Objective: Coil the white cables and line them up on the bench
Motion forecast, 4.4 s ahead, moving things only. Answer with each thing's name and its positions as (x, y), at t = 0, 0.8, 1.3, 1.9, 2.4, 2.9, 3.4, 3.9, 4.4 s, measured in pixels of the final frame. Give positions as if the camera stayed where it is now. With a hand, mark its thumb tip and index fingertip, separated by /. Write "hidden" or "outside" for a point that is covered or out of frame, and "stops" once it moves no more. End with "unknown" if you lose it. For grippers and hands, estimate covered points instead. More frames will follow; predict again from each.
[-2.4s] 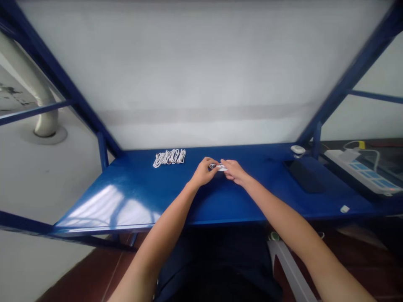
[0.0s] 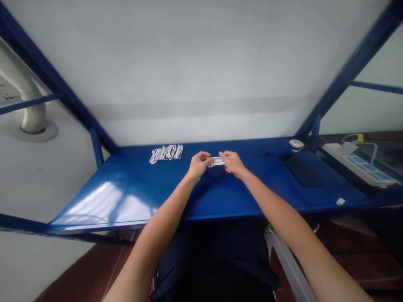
left hand: (216, 158)/(210, 156) (214, 160)/(210, 155) (215, 159)/(211, 156) (215, 170)/(213, 163) (212, 169)/(215, 165) (214, 156)/(214, 159) (215, 158)/(215, 161) (218, 161)/(214, 164) (214, 158)/(213, 160)
right hand: (217, 152)/(224, 160) (220, 152)/(225, 161) (222, 150)/(226, 159) (218, 156)/(222, 163) (216, 158)/(220, 164) (219, 152)/(223, 160) (214, 154)/(214, 163) (213, 158)/(217, 163) (213, 156)/(222, 166)

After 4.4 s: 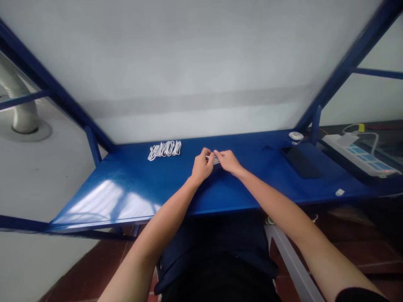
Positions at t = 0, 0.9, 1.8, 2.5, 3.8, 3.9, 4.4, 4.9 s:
white cable: (214, 159) (216, 162) (223, 161) (222, 156) stops
black twist tie: hidden hidden hidden hidden (256, 143) (235, 148) (225, 159) (222, 155)
left hand: (212, 154)/(212, 155) (213, 154)/(214, 160) (224, 165)/(219, 164) (221, 162)/(218, 163) (221, 157)/(219, 166) stops
right hand: (212, 151)/(221, 161) (214, 149)/(223, 160) (220, 148)/(225, 161) unknown

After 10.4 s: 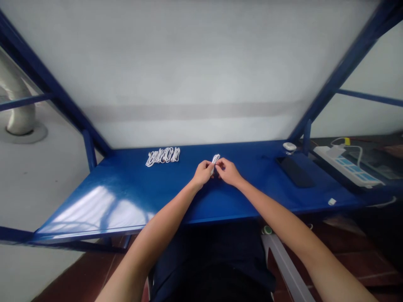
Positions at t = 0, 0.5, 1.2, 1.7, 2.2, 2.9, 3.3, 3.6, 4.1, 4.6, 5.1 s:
left hand: (215, 164)/(214, 166) (215, 162)/(214, 165) (218, 164)/(216, 164) (216, 166)/(217, 165) (216, 165)/(215, 166) (210, 167)/(211, 166) (208, 170)/(203, 156) (209, 170)/(202, 159) unknown
right hand: (216, 166)/(217, 167) (215, 164)/(216, 165) (217, 166)/(216, 165) (217, 167)/(217, 164) (214, 166)/(216, 165) (218, 167)/(218, 165) (218, 170)/(221, 156) stops

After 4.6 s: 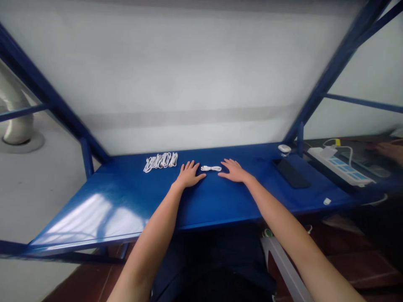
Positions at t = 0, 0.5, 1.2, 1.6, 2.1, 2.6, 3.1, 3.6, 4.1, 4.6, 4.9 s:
white cable: (211, 169) (211, 169) (211, 169) (211, 169) (211, 169) (211, 169) (211, 169) (210, 169) (240, 149) stops

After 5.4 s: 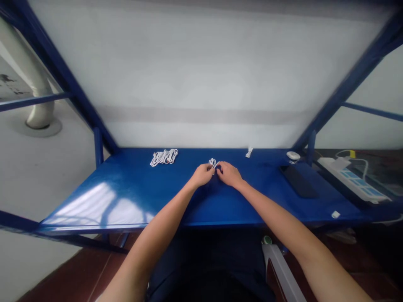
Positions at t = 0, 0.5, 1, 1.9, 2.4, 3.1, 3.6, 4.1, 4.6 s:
white cable: (212, 164) (213, 167) (213, 167) (215, 169) (214, 167) (216, 167) (217, 169) (219, 180) (213, 178)
left hand: (213, 168)/(214, 169) (209, 170)/(210, 170) (211, 172)/(210, 171) (207, 171)/(215, 166) (208, 172)/(211, 165) (202, 172)/(202, 169) (188, 170)/(186, 173) (207, 174)/(211, 175) (166, 178)/(165, 183)
right hand: (218, 169)/(216, 167) (218, 170)/(214, 168) (215, 170)/(215, 170) (218, 175)/(216, 177) (218, 171)/(215, 170) (226, 168)/(227, 167) (237, 170)/(236, 171) (232, 174)/(229, 175) (244, 174)/(243, 174)

